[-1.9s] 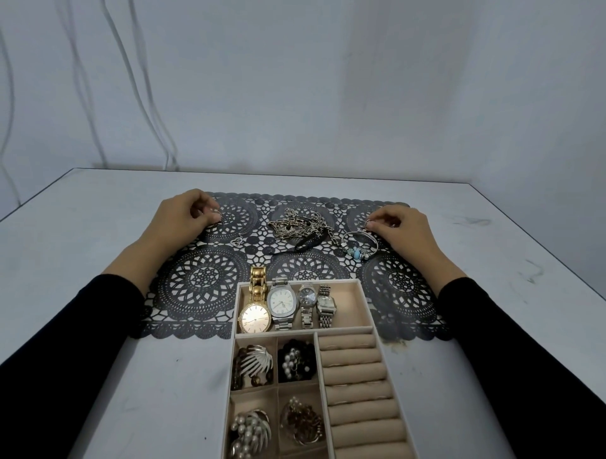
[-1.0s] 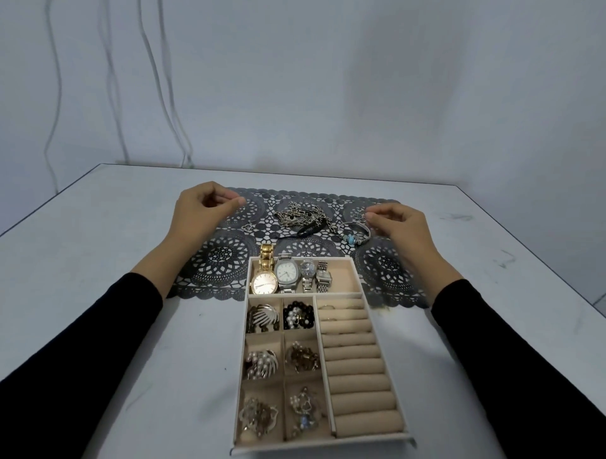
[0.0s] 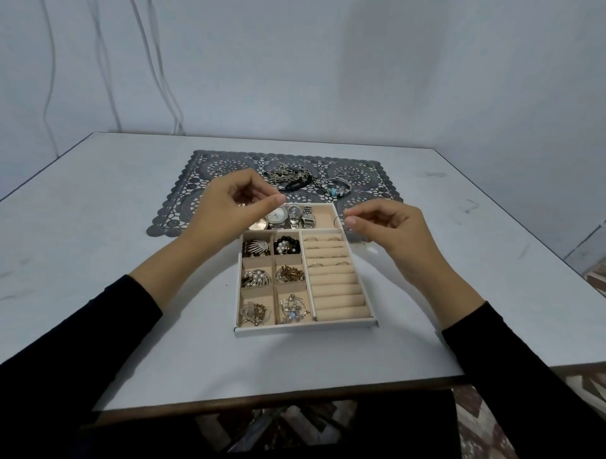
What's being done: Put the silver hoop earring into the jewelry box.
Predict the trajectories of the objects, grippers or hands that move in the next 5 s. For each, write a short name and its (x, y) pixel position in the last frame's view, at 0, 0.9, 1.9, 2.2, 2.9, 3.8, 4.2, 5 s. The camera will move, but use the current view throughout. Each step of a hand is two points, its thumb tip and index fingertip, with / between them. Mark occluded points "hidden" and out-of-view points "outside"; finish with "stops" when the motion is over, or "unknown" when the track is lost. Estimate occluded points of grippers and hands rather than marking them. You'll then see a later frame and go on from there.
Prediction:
thin silver hoop earring: (339, 221) (342, 272) stops
thin gold hoop earring: (285, 202) (294, 211) (297, 213) (299, 215) (319, 250) (320, 274) stops
left hand: (283, 199)/(276, 198) (293, 208)/(285, 207) (294, 209)/(287, 208) (300, 214)/(290, 213) (318, 247)/(311, 244) (314, 268)/(325, 267) (318, 267)/(324, 267) (314, 245)/(315, 242)
right hand: (349, 223)/(348, 214) (348, 270)/(344, 266) (347, 268)/(342, 263) (347, 269)/(343, 262) (359, 213)/(361, 199) (358, 218)/(357, 209) (358, 218)/(355, 211) (359, 216)/(357, 206)

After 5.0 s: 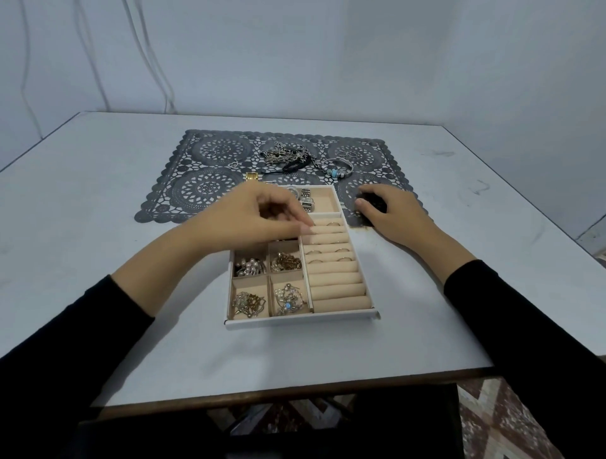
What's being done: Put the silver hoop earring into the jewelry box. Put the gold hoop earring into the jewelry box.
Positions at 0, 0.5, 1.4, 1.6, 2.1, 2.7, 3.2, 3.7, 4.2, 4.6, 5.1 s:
small silver hoop earring: hidden hidden hidden hidden hidden (350, 152) (348, 149) (341, 163) (339, 214) (346, 253) (347, 271)
small gold hoop earring: hidden hidden hidden hidden hidden (221, 147) (229, 146) (237, 157) (271, 185) (290, 204) (295, 209)
left hand: (311, 231)/(312, 228) (223, 163)/(223, 157) (215, 149)/(213, 146) (216, 149)/(213, 145) (221, 147)/(226, 141) (221, 142)/(219, 141) (229, 142)/(226, 140) (234, 151)/(232, 149) (269, 183)/(266, 176) (286, 202)/(283, 198) (290, 207)/(288, 202)
right hand: (360, 199)/(358, 188) (356, 181)/(358, 170) (353, 152)/(352, 154) (350, 150)/(349, 150) (347, 151)/(346, 150) (354, 149)/(353, 146) (350, 149)/(350, 142) (348, 163)/(348, 153) (349, 213)/(344, 200) (354, 254)/(347, 240) (354, 268)/(346, 258)

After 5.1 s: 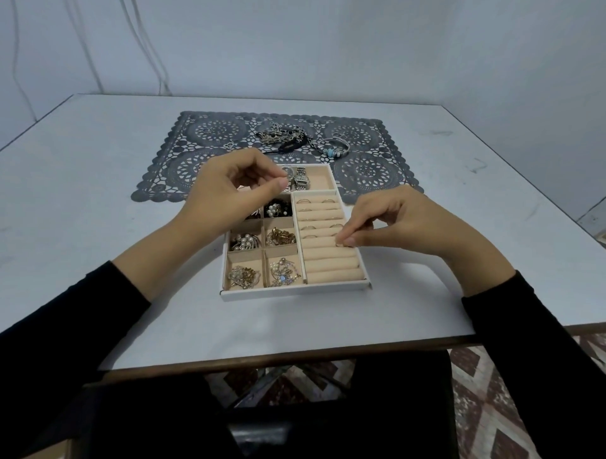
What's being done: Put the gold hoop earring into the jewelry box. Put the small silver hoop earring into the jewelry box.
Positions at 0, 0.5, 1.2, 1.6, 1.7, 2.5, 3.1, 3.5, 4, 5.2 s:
small gold hoop earring: (289, 185) (291, 187) (293, 190) (299, 194) (302, 195) (315, 242) (315, 245) (316, 246) (315, 246) (312, 239)
left hand: (284, 182)/(283, 178) (285, 186)/(285, 180) (287, 188)/(286, 182) (292, 193)/(291, 187) (295, 193)/(293, 189) (313, 237)/(312, 232) (313, 238)/(318, 238) (318, 241)/(316, 239) (319, 238)/(318, 235) (198, 127)/(195, 123)
right hand: (347, 242)/(340, 233) (346, 240)/(336, 236) (344, 244)/(335, 238) (362, 170)/(351, 162) (363, 161)/(358, 155) (352, 184)/(351, 173) (352, 184)/(351, 172) (352, 184)/(351, 172) (353, 183)/(352, 171) (340, 127)/(340, 125)

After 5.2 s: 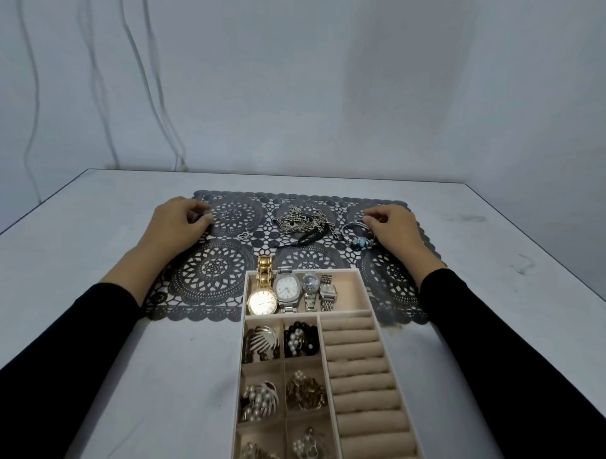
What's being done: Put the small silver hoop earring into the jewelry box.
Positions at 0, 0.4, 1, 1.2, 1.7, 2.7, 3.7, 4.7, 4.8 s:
thin metal hoop earring: hidden hidden hidden hidden hidden (368, 221) (386, 241) (396, 435) (397, 438)
thin gold hoop earring: hidden hidden hidden hidden hidden (241, 215) (256, 229) (307, 292) (309, 292)
left hand: (211, 214)/(209, 208) (224, 212)/(224, 209) (225, 215)/(222, 212) (225, 215)/(223, 211) (241, 211)/(236, 209) (241, 213)/(238, 209) (254, 226)/(252, 221) (305, 291)/(305, 286) (304, 291)/(304, 287)
right hand: (365, 216)/(365, 211) (358, 215)/(358, 215) (361, 219)/(358, 218) (366, 218)/(361, 216) (365, 218)/(363, 217) (368, 220)/(371, 215) (388, 236)/(391, 229) (400, 424)/(399, 415) (397, 427)/(397, 420)

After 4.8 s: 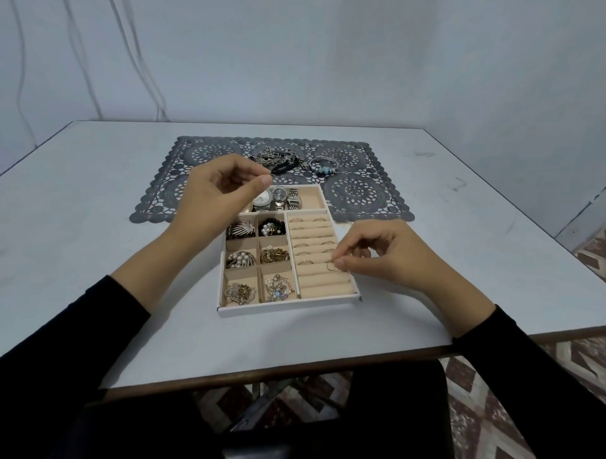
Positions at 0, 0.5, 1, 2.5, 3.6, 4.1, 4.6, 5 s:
thin gold hoop earring: (272, 178) (272, 179) (273, 182) (312, 255) (310, 274) stops
left hand: (268, 178)/(267, 173) (268, 179)/(267, 175) (269, 180)/(267, 176) (311, 252)/(311, 246) (306, 268)/(314, 267) (310, 272)/(314, 266) (261, 180)/(265, 176) (227, 166)/(229, 160)
right hand: (337, 266)/(336, 260) (337, 266)/(335, 263) (338, 266)/(333, 262) (347, 202)/(348, 200) (346, 201)/(346, 199) (347, 203)/(345, 195) (350, 189)/(348, 186) (341, 163)/(339, 160)

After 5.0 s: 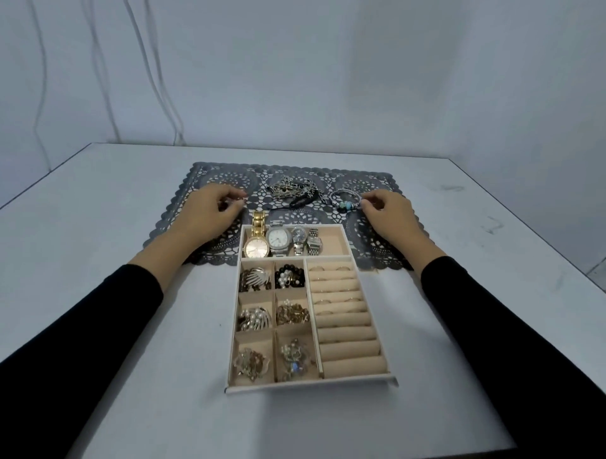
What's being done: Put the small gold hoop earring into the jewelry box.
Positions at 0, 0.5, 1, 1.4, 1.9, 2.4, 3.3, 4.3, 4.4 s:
small metal earring: hidden hidden hidden hidden hidden (352, 182) (289, 178) (302, 179) (308, 178)
small metal earring: hidden hidden hidden hidden hidden (264, 190) (285, 183) (281, 182) (278, 182)
left hand: (243, 200)/(245, 193) (245, 189)/(247, 185) (255, 190)/(256, 184) (255, 190)/(256, 185) (255, 189)/(256, 188) (260, 189)/(263, 188) (285, 184)/(286, 183) (279, 182)/(278, 183) (275, 181)/(276, 182)
right hand: (365, 199)/(362, 195) (353, 186)/(350, 183) (347, 187)/(340, 185) (350, 189)/(347, 187) (353, 188)/(354, 187) (353, 181)/(353, 180) (292, 179)/(291, 176) (306, 180)/(305, 177) (312, 180)/(311, 176)

